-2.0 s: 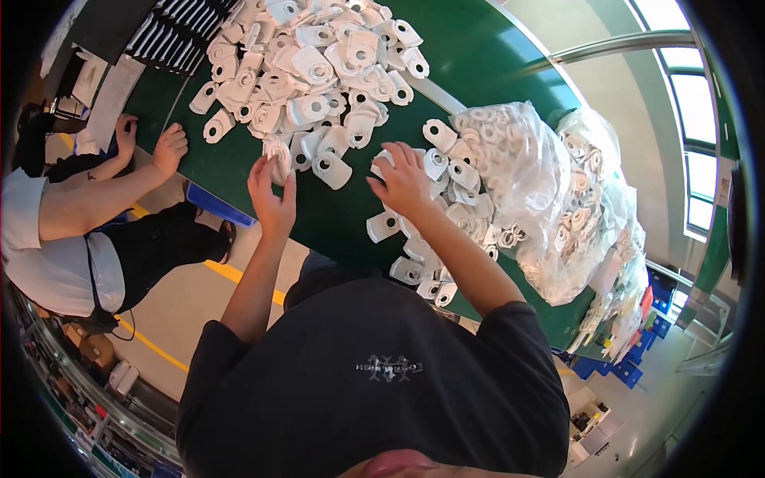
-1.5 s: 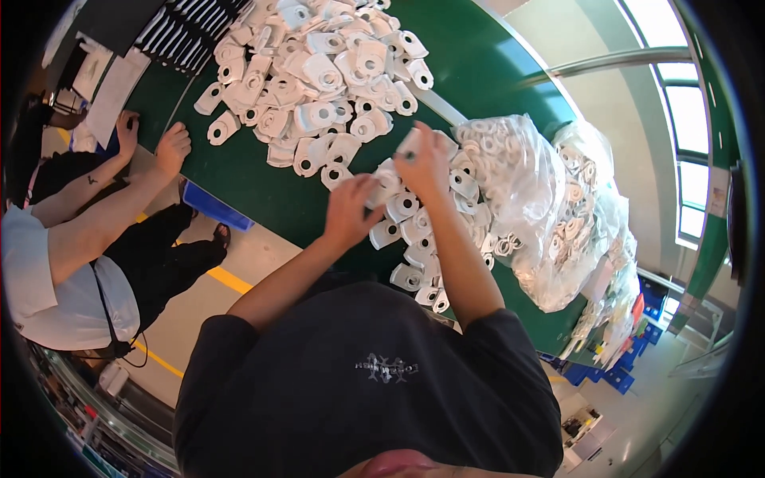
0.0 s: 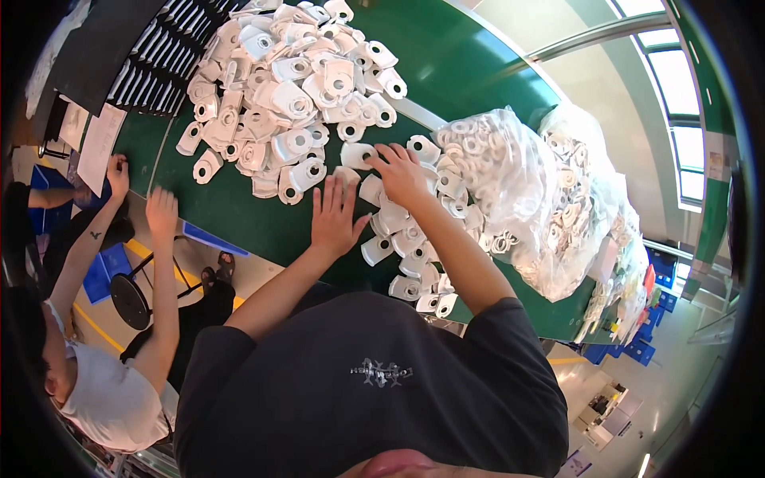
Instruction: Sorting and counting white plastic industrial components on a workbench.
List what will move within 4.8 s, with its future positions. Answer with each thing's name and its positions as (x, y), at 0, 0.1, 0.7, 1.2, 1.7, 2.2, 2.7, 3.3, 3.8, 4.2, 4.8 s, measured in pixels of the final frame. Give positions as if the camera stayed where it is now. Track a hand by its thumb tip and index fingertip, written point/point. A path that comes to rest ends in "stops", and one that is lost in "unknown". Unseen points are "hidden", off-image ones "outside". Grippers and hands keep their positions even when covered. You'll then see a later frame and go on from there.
white plastic plate with hole: (357, 155) (373, 167) (384, 177) (384, 177) hidden hidden hidden hidden hidden hidden hidden
white plastic plate with hole: (381, 111) (381, 111) (381, 111) (381, 111) (411, 141) hidden hidden hidden hidden hidden hidden
white plastic plate with hole: (351, 128) (351, 128) (351, 128) (351, 128) (386, 113) (395, 115) hidden hidden hidden hidden hidden
white plastic plate with hole: hidden (368, 112) (366, 114) (420, 169) hidden hidden hidden hidden hidden hidden hidden
white plastic plate with hole: (392, 82) (392, 82) (392, 82) (392, 82) (392, 82) (392, 82) (392, 82) (384, 97) (405, 159) hidden hidden
white plastic plate with hole: hidden hidden hidden (312, 179) (312, 179) (312, 179) (311, 179) (371, 183) hidden hidden hidden
left hand: (366, 216)/(352, 182) (376, 221)/(362, 186) (347, 140)/(345, 112) (406, 216)/(409, 186) (390, 161)/(383, 133) (403, 184)/(402, 154) (355, 200)/(355, 175) (369, 202)/(365, 174) (319, 169)/(304, 143) (306, 170)/(292, 143) (359, 172)/(347, 147)
right hand: (385, 174)/(372, 163) (395, 184)/(385, 175) (375, 122)/(385, 115) (426, 146)/(426, 142) (403, 135)/(396, 132) (375, 70)/(387, 58) (416, 163)/(416, 146) (387, 111)/(391, 92) (375, 128)/(379, 99) (348, 77)/(362, 69) (381, 127)/(389, 114)

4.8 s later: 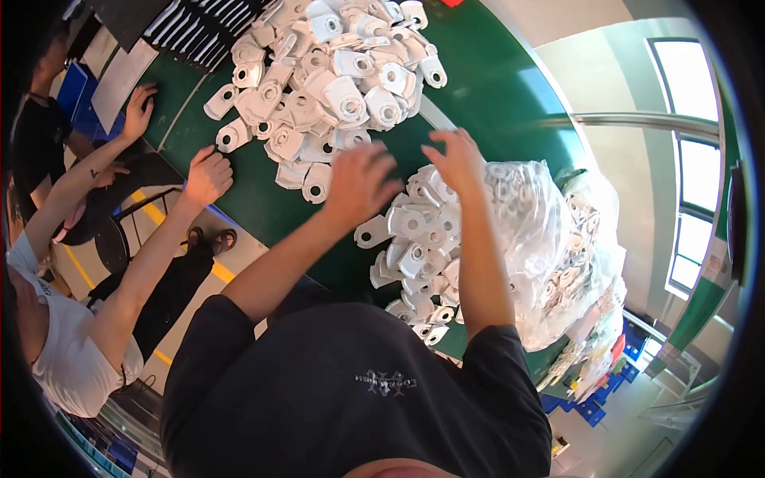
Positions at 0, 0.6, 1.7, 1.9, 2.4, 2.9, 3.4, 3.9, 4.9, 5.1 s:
white plastic plate with hole: (345, 99) (353, 115) hidden hidden hidden hidden hidden hidden hidden hidden
white plastic plate with hole: (382, 108) (396, 138) (430, 196) hidden hidden hidden hidden hidden hidden hidden
white plastic plate with hole: hidden (394, 88) (431, 161) (458, 217) hidden hidden hidden hidden hidden hidden
white plastic plate with hole: hidden hidden (328, 84) (330, 83) (436, 232) hidden hidden hidden hidden hidden
white plastic plate with hole: hidden hidden hidden hidden (334, 98) (338, 96) (415, 164) hidden hidden hidden
white plastic plate with hole: hidden hidden (381, 89) (381, 89) (381, 89) (382, 94) (479, 194) (480, 235) hidden hidden
left hand: (392, 190)/(389, 162) (368, 143)/(353, 101) (342, 100)/(318, 63) (338, 94)/(322, 63) (432, 229)/(439, 215) (342, 115)/(330, 83) (407, 186)/(403, 159) (384, 223)/(387, 197) (416, 254)/(433, 240) (409, 245)/(422, 226)
right hand: (425, 150)/(437, 138) (396, 157)/(408, 138) (438, 164)/(441, 158) (464, 213)/(466, 206) (451, 151)/(459, 140) (391, 112)/(402, 85) (478, 206)/(478, 209) (478, 230)/(494, 223) (464, 228)/(484, 212) (462, 227)/(483, 209)

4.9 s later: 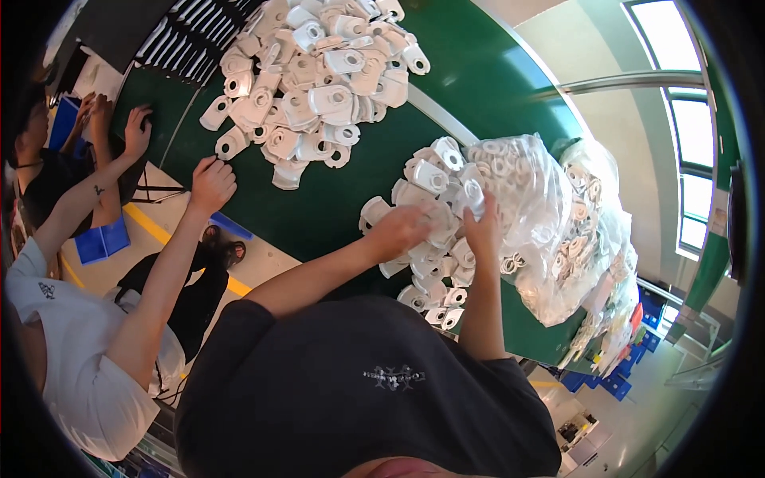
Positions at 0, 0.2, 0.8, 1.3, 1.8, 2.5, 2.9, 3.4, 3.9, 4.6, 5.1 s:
white plastic plate with hole: (342, 134) (342, 134) (354, 138) (482, 204) hidden hidden hidden hidden hidden hidden hidden
white plastic plate with hole: (283, 142) (283, 142) (308, 148) (426, 212) hidden hidden hidden hidden hidden hidden hidden
white plastic plate with hole: hidden hidden hidden (286, 173) (276, 157) (274, 151) (362, 203) (358, 209) hidden hidden hidden
white plastic plate with hole: hidden hidden hidden (309, 159) (310, 161) (376, 180) hidden hidden hidden hidden hidden
white plastic plate with hole: hidden hidden (334, 157) (334, 157) (334, 157) (334, 157) (334, 157) (325, 163) (347, 174) (350, 180) hidden
white plastic plate with hole: hidden hidden (331, 101) (331, 101) (331, 101) (331, 101) (331, 101) (331, 104) (347, 98) hidden hidden
left hand: (421, 237)/(436, 220) (413, 228)/(423, 208) (317, 168)/(312, 150) (412, 232)/(430, 218) (286, 166)/(277, 144) (274, 167)/(269, 154) (346, 221)/(350, 200) (346, 184)/(331, 156) (357, 192)/(347, 163) (363, 136)/(356, 104) (370, 189)/(366, 166)
right hand: (465, 206)/(483, 188) (464, 206)/(481, 185) (368, 150)/(373, 143) (485, 205)/(494, 195) (335, 189)/(320, 173) (317, 174)/(308, 150) (381, 172)/(370, 155) (345, 128)/(345, 96) (361, 115)/(354, 89) (402, 179)/(413, 156) (365, 136)/(384, 103)

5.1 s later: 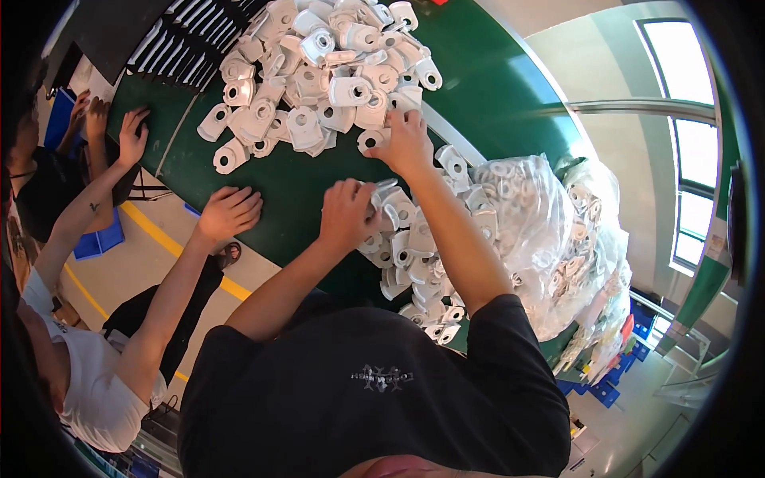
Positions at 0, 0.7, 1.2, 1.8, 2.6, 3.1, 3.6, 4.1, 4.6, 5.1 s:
white plastic plate with hole: (372, 110) (395, 114) (408, 120) (409, 119) hidden hidden hidden hidden hidden hidden
white plastic plate with hole: (336, 116) (336, 116) (357, 134) hidden hidden hidden hidden hidden hidden hidden
white plastic plate with hole: hidden hidden (381, 119) (381, 119) (387, 114) (426, 145) hidden hidden hidden hidden
white plastic plate with hole: hidden (376, 86) (376, 86) (376, 86) (376, 86) (376, 86) (375, 91) (419, 148) hidden hidden
left hand: (375, 209)/(372, 187) (367, 159)/(362, 133) (377, 169)/(376, 144) (353, 157)/(366, 132) (402, 205)/(397, 173) (402, 152)/(397, 122) (403, 174)/(399, 141) (368, 219)/(359, 185) (286, 150)/(268, 123) (264, 139)/(248, 116)
right hand: (372, 152)/(392, 119) (392, 116)/(402, 117) (401, 163)/(402, 145) (404, 142)/(419, 118) (381, 127)/(412, 88) (418, 162)/(426, 122) (383, 91)/(395, 96) (425, 143)/(415, 130) (338, 160)/(337, 133) (326, 151)/(327, 135)

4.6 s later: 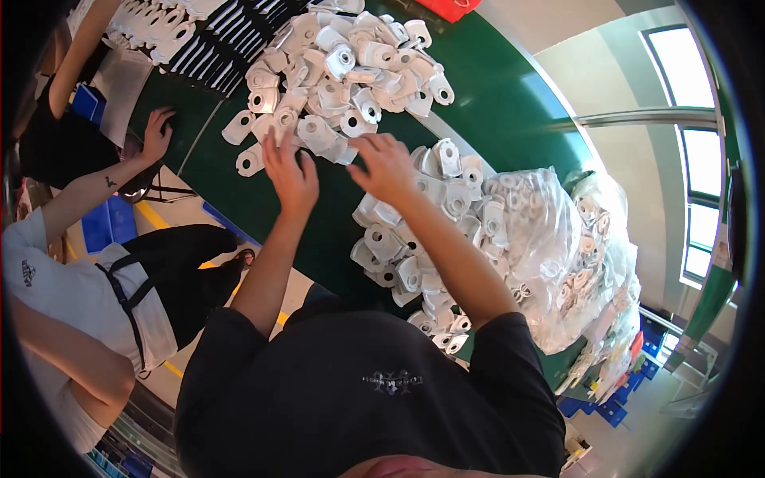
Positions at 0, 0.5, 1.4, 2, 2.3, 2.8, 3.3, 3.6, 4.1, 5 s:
white plastic plate with hole: hidden hidden (300, 143) (316, 167) (311, 171) (335, 199) (334, 200) (334, 200) hidden hidden
white plastic plate with hole: hidden hidden (339, 146) (352, 165) (351, 183) (363, 180) (363, 180) hidden hidden hidden
white plastic plate with hole: hidden hidden (369, 110) (369, 110) (369, 110) (372, 120) (381, 151) hidden hidden hidden
white plastic plate with hole: hidden hidden (359, 130) (359, 130) (359, 130) (357, 148) (361, 148) (361, 148) (361, 148) hidden
white plastic plate with hole: hidden hidden (265, 133) (265, 133) (265, 133) (265, 133) (264, 130) (317, 166) (329, 167) (329, 167)
white plastic plate with hole: (250, 160) (250, 160) (250, 160) (250, 160) (250, 160) (250, 160) (250, 160) (250, 160) (244, 163) (288, 189)
left hand: (306, 156)/(291, 130) (285, 145)/(272, 123) (402, 254)/(409, 230) (329, 174)/(314, 147) (329, 191)/(312, 165) (339, 200)/(327, 174) (273, 148)/(268, 131) (317, 191)/(322, 176) (296, 167)/(276, 148) (289, 172)/(275, 154)
right hand: (355, 168)/(355, 143) (344, 159)/(346, 144) (368, 179)/(372, 156) (368, 187)/(365, 169) (358, 189)/(361, 172) (362, 157)/(369, 146) (376, 173)/(384, 159) (373, 185)/(379, 181) (344, 178)/(344, 163) (365, 187)/(359, 166)

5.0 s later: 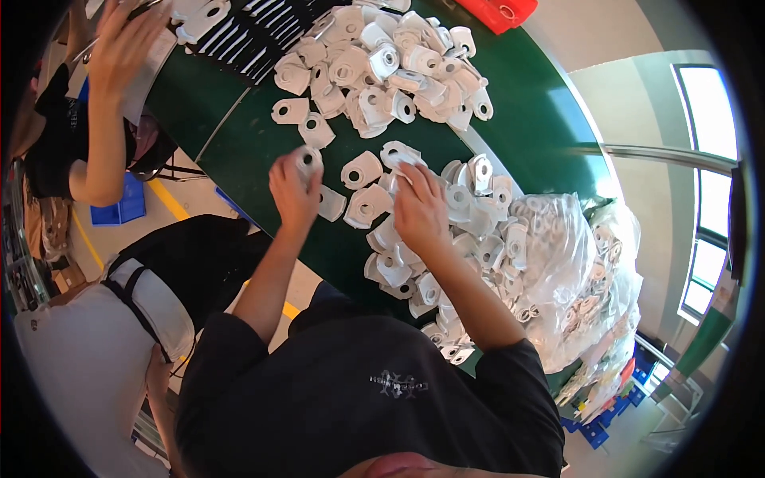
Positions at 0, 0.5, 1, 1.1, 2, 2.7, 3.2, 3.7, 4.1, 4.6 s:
white plastic plate with hole: (307, 164) (367, 171) hidden hidden hidden hidden hidden hidden hidden hidden
white plastic plate with hole: (402, 106) (402, 106) (426, 121) (439, 141) hidden hidden hidden hidden hidden hidden
white plastic plate with hole: (374, 105) (374, 105) (382, 115) (400, 134) (359, 170) (359, 170) (359, 170) hidden hidden hidden
white plastic plate with hole: hidden hidden hidden hidden (370, 118) (388, 121) (403, 210) hidden hidden hidden
white plastic plate with hole: (290, 111) (290, 111) (290, 111) (290, 111) (290, 111) (290, 111) (298, 117) (331, 172) (343, 171) (343, 171)
white plastic plate with hole: (316, 130) (316, 130) (316, 130) (316, 130) (316, 130) (317, 130) (322, 140) (342, 195) hidden hidden
white plastic plate with hole: hidden hidden hidden hidden hidden (363, 112) (363, 112) (361, 112) (371, 135) (377, 135)
left hand: (317, 171)/(304, 151) (377, 179)/(370, 151) (378, 140)/(383, 120) (383, 150)/(389, 135) (325, 161)/(324, 148) (333, 153)/(320, 130) (322, 144)/(304, 110) (348, 199)/(339, 167) (339, 183)/(323, 153) (344, 218)/(324, 185)
right hand: (398, 198)/(394, 176) (402, 154)/(406, 137) (434, 143)/(434, 129) (450, 159)/(448, 145) (365, 140)/(373, 99) (382, 142)/(405, 119) (413, 227)/(415, 184) (357, 149)/(366, 113) (379, 173)/(379, 147) (372, 154)/(378, 130)

